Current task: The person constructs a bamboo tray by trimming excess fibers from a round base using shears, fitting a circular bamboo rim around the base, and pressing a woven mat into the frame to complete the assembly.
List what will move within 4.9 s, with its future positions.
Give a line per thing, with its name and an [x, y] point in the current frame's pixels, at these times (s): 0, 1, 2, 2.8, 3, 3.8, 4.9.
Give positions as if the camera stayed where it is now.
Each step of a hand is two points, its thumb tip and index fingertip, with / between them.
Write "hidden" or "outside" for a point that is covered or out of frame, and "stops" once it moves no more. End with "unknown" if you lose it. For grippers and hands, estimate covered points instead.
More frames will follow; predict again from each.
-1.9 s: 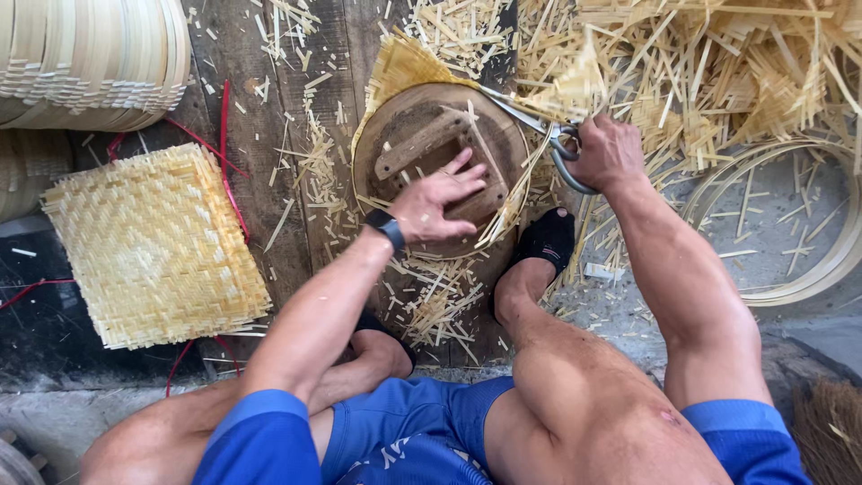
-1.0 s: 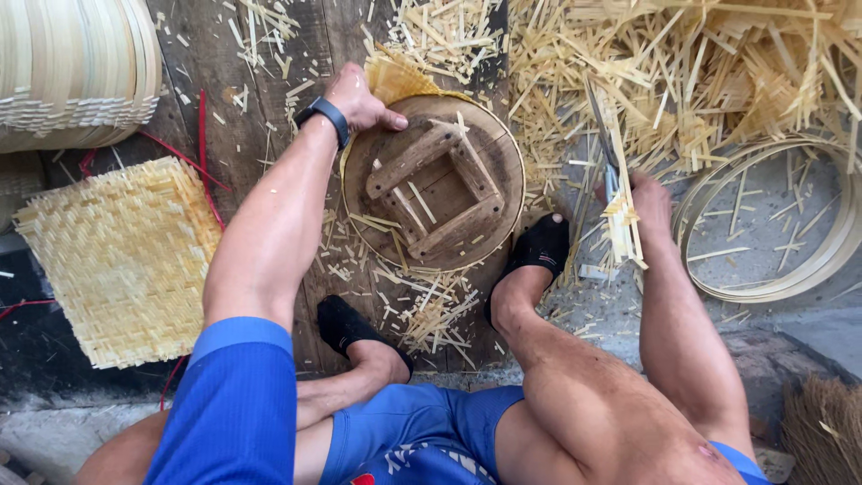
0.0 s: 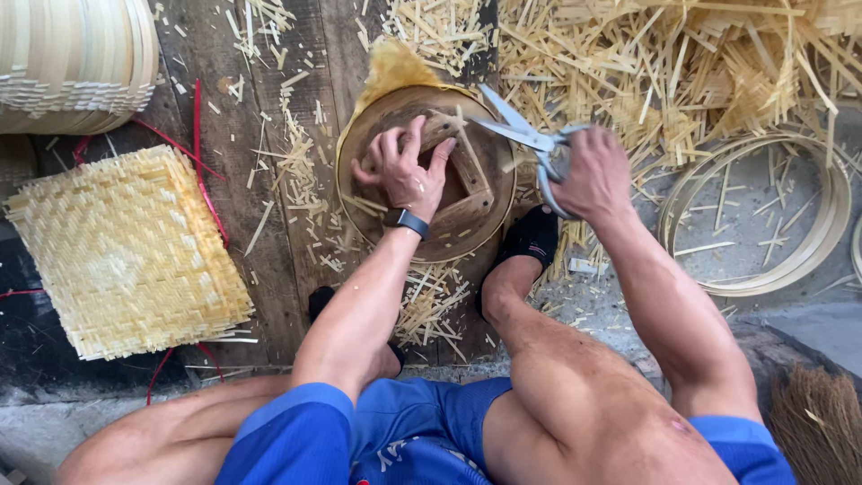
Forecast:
large metal shears: [541, 144] [529, 122] [529, 117] [613, 86] stops
round wooden mold: [426, 172] [429, 169] [417, 166] [418, 174] [417, 175] [422, 174] [425, 139]
round woven bamboo tray: [426, 172] [429, 169] [417, 166] [419, 173] [418, 174] [422, 173] [425, 142]
left hand: [453, 139]/[422, 117] [490, 178]/[470, 140] [481, 227]/[470, 191] [475, 99]/[468, 93] [481, 110]/[468, 102] [351, 130]/[345, 130] [399, 222]/[392, 224]
right hand: [547, 168]/[578, 141] [549, 132]/[570, 122] [539, 138]/[556, 114] [545, 150]/[559, 136] [501, 162]/[503, 165] [502, 188]/[507, 177] [501, 179]/[506, 183]

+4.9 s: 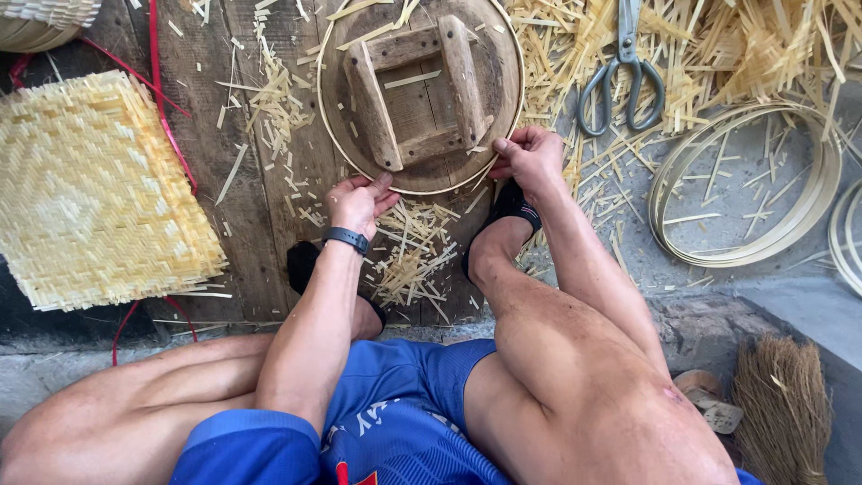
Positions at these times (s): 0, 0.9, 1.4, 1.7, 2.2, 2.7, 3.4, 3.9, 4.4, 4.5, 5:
round wooden mold: [420, 86] [386, 94] [409, 94] [376, 86] [484, 161] [501, 141] [384, 89] [372, 93] stops
round woven bamboo tray: [420, 89] [408, 85] [430, 83] [390, 24] [278, 38] outside hidden hidden hidden hidden hidden
square woven bamboo mat: hidden hidden hidden hidden hidden hidden [64, 180] [74, 202] [81, 207] [78, 207] [8, 194]
square woven bamboo mat: [101, 191] [101, 191] [101, 191] [101, 191] [101, 191] [101, 191] [48, 187] [51, 214] [54, 221] [52, 221] outside
left hand: [385, 176]/[377, 177] [219, 133]/[282, 110] [260, 126]/[279, 94] [311, 153]/[308, 86] [195, 91]/[210, 80] outside [183, 177]/[132, 167] [175, 217]/[123, 213] [168, 200]/[121, 190] [163, 199]/[143, 190] outside
right hand: [497, 139]/[501, 144] [369, 139]/[381, 91] [365, 115]/[384, 81] [386, 102]/[385, 80] [582, 153]/[540, 130] [581, 124]/[548, 110] [491, 125]/[472, 131] [471, 144]/[459, 171] stops

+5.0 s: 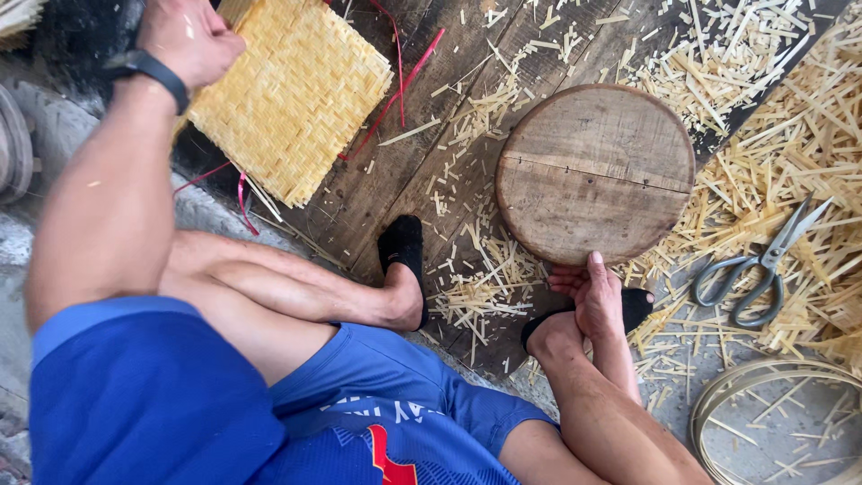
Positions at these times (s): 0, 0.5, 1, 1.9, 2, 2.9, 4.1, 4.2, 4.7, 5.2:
square woven bamboo mat: [249, 54] [303, 94] [373, 114] [593, 199] [592, 195] [645, 200] [591, 178] [594, 177] [595, 188] [595, 188]
square woven bamboo mat: [222, 40] [299, 94] [365, 117] [250, 70] [238, 65] [311, 117] stops
thin bamboo hoop: hidden hidden hidden hidden hidden hidden [759, 424] [762, 430] [752, 439] [841, 484]
left hand: [234, 38]/[220, 49] [341, 101]/[338, 100] [404, 124]/[401, 125] unknown
right hand: [597, 253]/[566, 261] [589, 253]/[561, 263] [552, 248]/[543, 248] [661, 239]/[694, 243] [643, 248]/[667, 251] [549, 246]/[576, 207] [676, 406]/[683, 402] [679, 418]/[686, 415] [637, 430]/[665, 446] outside

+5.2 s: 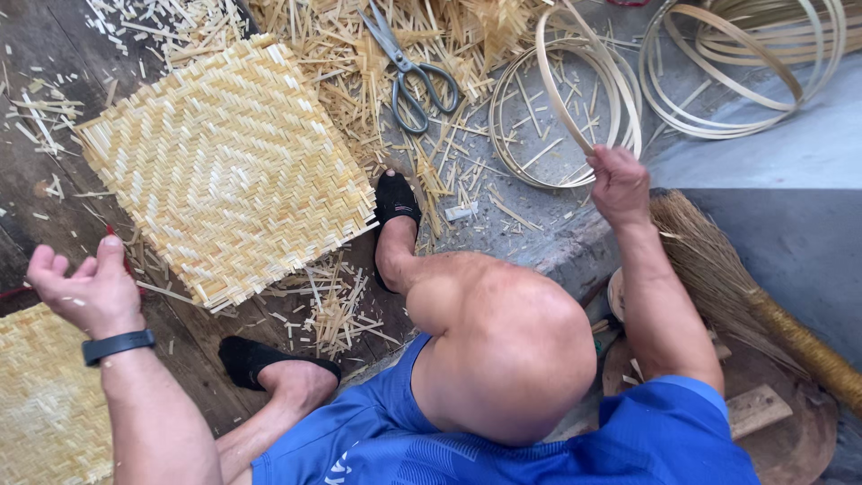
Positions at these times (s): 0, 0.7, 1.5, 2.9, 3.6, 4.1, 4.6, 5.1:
thin bamboo hoop: [587, 81] [316, 106] [353, 346] [189, 195] [137, 156] [166, 155] [260, 168] [264, 168]
left hand: [119, 244]/[44, 250] [110, 149]/[165, 157] [191, 282]/[260, 319] [1, 264]/[58, 274] outside/[29, 255] [15, 244]/[58, 236] [174, 214]/[163, 208] [187, 209]/[179, 212]
right hand: [593, 154]/[588, 150] outside [256, 312]/[265, 280] [277, 78]/[251, 77] [291, 92]/[274, 39] [306, 82]/[297, 40] [332, 114]/[321, 90] [330, 111]/[330, 101]

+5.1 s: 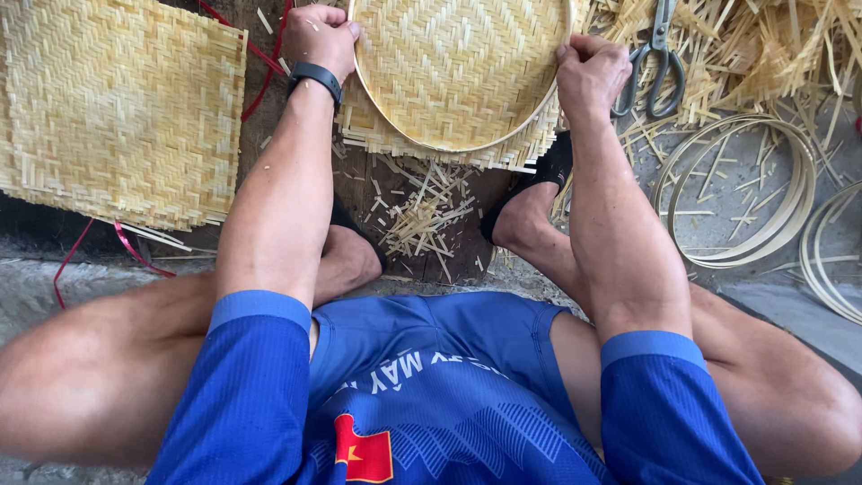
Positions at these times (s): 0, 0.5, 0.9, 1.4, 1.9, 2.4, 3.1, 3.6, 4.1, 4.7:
square woven bamboo mat: [458, 54] [458, 54] [458, 54] [459, 48] [486, 23] [465, 36] [463, 37] [458, 44] [466, 25] [446, 35]
thin bamboo hoop: [458, 47] [468, 43] [471, 41] [461, 63] [477, 45] [457, 62] [455, 56] [453, 58] [459, 34] [442, 40]
left hand: [355, 25]/[345, 20] [369, 27]/[362, 21] [367, 24]/[359, 20] [404, 11]/[393, 2] unknown
right hand: [564, 47]/[572, 38] [571, 48]/[579, 38] [576, 47]/[577, 45] [397, 167]/[414, 97] [408, 144]/[424, 98] outside outside/[537, 22] outside outside outside

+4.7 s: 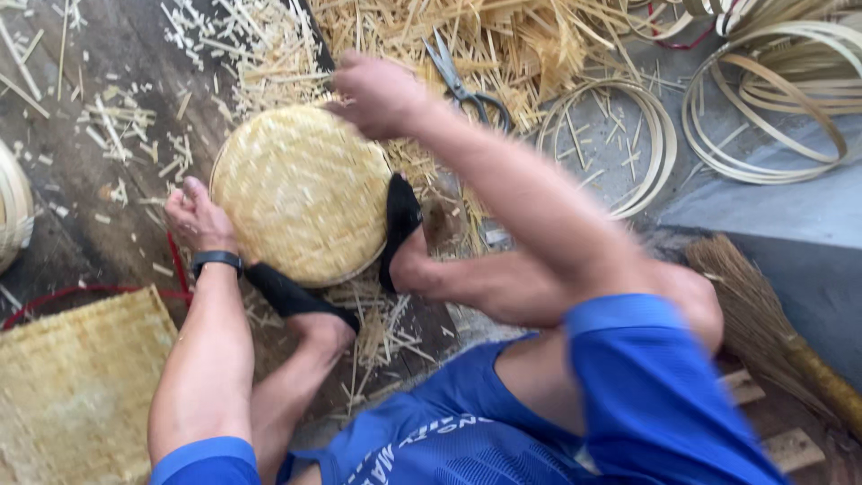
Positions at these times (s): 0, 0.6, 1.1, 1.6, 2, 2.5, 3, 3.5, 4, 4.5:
large metal shears: [461, 93] [461, 93] [461, 93] [461, 93] [467, 123] [431, 168] [398, 141] [410, 145] [420, 143] [406, 142]
round wooden mold: hidden hidden [281, 155] [341, 205] [324, 208] [327, 206] [331, 207] [331, 210] [327, 206] [324, 209]
square woven bamboo mat: [303, 193] [318, 203] [291, 183] [344, 210] [326, 209] [330, 211] [334, 211] [330, 215] [326, 209] [323, 212]
thin bamboo hoop: [303, 197] [318, 205] [295, 187] [342, 208] [324, 208] [328, 208] [332, 208] [331, 211] [327, 206] [324, 209]
left hand: [190, 182]/[182, 197] [196, 227]/[215, 232] [131, 205]/[186, 183] [288, 194]/[237, 198] [378, 188]/[305, 163] [386, 203]/[335, 158] [389, 211]/[339, 161] [382, 241]/[371, 178] [374, 255]/[377, 192] [393, 234]/[342, 188]
right hand: [327, 109]/[341, 98] [414, 185]/[418, 176] [439, 105]/[412, 124] [457, 161]/[462, 153] [477, 164]/[493, 140] [437, 189]/[456, 166] [419, 154]/[441, 133] [422, 154]/[441, 140] [433, 154]/[449, 141] [423, 154]/[443, 143]

